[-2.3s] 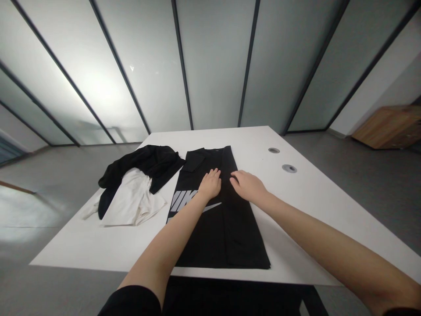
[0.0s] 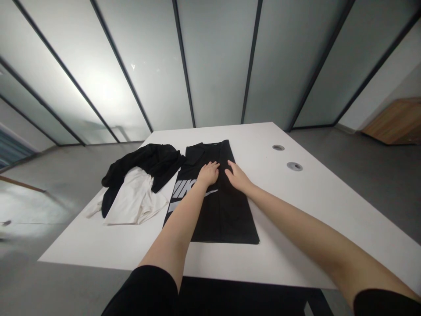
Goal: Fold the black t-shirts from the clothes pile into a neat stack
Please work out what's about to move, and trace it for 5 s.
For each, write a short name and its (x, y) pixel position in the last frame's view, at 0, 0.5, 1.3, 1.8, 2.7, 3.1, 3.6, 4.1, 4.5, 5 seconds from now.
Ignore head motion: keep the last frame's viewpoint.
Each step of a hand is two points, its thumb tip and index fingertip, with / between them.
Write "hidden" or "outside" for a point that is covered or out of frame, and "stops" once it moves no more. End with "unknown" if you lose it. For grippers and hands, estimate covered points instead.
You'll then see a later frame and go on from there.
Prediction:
black Nike t-shirt: (213, 191) (213, 191) (208, 193) (211, 208) (209, 212) stops
left hand: (217, 170)/(219, 165) (216, 170)/(219, 165) (232, 172)/(230, 172) (246, 205)/(242, 201) (254, 228)/(248, 206) (254, 228)/(247, 206) (253, 228)/(244, 206) stops
right hand: (226, 171)/(224, 163) (218, 219)/(217, 192) (249, 181)/(244, 185) (255, 180)/(242, 183) (249, 166)/(252, 159) (250, 166)/(249, 158) (245, 170)/(252, 163) (254, 163)/(255, 158) (232, 178)/(232, 168) (244, 167)/(254, 160)

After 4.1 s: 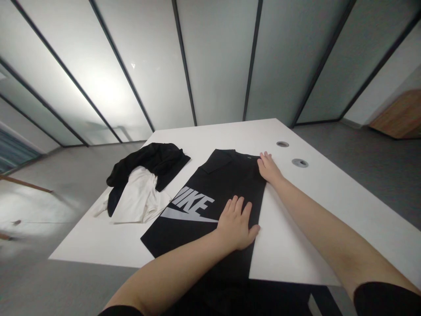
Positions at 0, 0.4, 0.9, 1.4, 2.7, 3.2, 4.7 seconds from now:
black Nike t-shirt: (214, 211) (213, 209) (214, 209) (214, 207) (213, 209) (213, 208) (211, 186)
left hand: (259, 226)/(250, 202) (259, 224)/(249, 202) (259, 226)/(249, 202) (255, 220)/(250, 205) (254, 219)/(251, 206) (254, 222)/(249, 203) (246, 183)/(235, 171)
right hand: (258, 160)/(259, 154) (237, 175)/(236, 165) (248, 164)/(258, 157) (265, 151)/(257, 152) unknown

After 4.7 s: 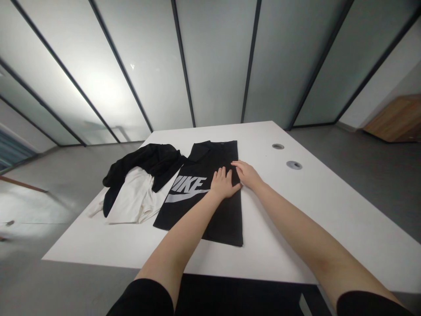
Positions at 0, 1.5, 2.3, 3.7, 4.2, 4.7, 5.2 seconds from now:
black Nike t-shirt: (207, 187) (209, 168) (215, 170) (240, 195) (250, 200) (240, 207) (238, 212)
left hand: (241, 185)/(230, 172) (242, 182)/(234, 172) (207, 176)/(209, 175) (219, 182)/(217, 182) (218, 188)/(211, 196) (217, 178)/(216, 182) (216, 182)/(211, 174)
right hand: (236, 168)/(228, 165) (243, 164)/(237, 162) (224, 179)/(224, 169) (236, 186)/(234, 173) (255, 168)/(253, 168) (230, 180)/(229, 173) (222, 186)/(219, 178)

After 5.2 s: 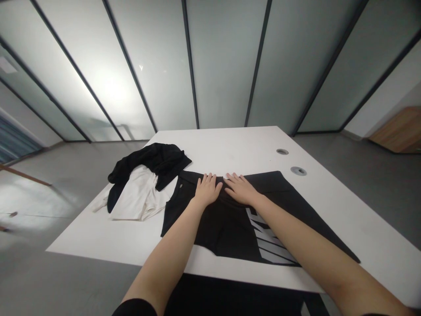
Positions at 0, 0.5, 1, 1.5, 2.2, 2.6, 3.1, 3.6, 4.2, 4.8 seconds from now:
black Nike t-shirt: (240, 215) (242, 215) (244, 220) (245, 220) (245, 219) (247, 220) (243, 218) (237, 203) (235, 198) (236, 197)
left hand: (220, 183)/(215, 176) (213, 181)/(205, 173) (205, 182)/(195, 174) (191, 180)/(182, 174) (207, 186)/(203, 176) (201, 184)/(197, 175) (197, 183)/(193, 174) (195, 177)/(191, 169) (191, 173)/(190, 167) (196, 177)/(194, 174)
right hand: (225, 189)/(223, 180) (247, 177)/(248, 170) (251, 177)/(254, 170) (270, 171)/(279, 167) (244, 182)/(245, 173) (265, 175)/(268, 170) (233, 200)/(230, 188) (236, 183)/(236, 174) (247, 179)/(248, 170) (272, 181)/(267, 177)

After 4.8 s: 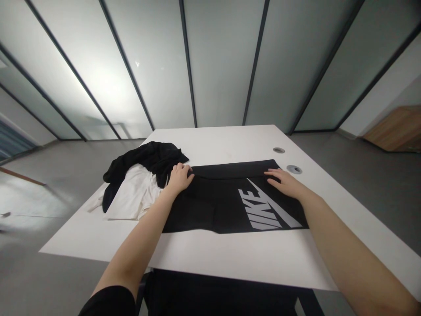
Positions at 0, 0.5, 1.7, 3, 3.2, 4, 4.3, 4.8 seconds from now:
black Nike t-shirt: (233, 196) (233, 195) (229, 178) (233, 187) (234, 186) (233, 184) stops
left hand: (192, 176)/(191, 173) (194, 231)/(196, 219) (187, 198)/(193, 195) (185, 192)/(183, 196) (184, 188)/(182, 193) (183, 183)/(183, 185) (184, 181)/(184, 181) (205, 193)/(206, 184)
right hand: (268, 180)/(263, 176) (252, 200)/(254, 202) (284, 180)/(282, 179) (285, 177)/(285, 179) unknown

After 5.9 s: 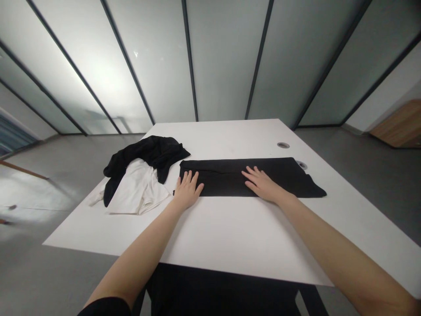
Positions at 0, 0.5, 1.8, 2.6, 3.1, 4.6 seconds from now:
black Nike t-shirt: (245, 178) (253, 175) stops
left hand: (201, 184)/(196, 173) (203, 187)/(198, 175) (201, 186)/(188, 175) (190, 181)/(184, 174) (186, 178)/(182, 171) (220, 199)/(221, 185)
right hand: (247, 181)/(242, 172) (252, 180)/(250, 170) (242, 185)/(239, 174) (248, 184)/(241, 174) (248, 184)/(240, 175) (226, 201)/(218, 186)

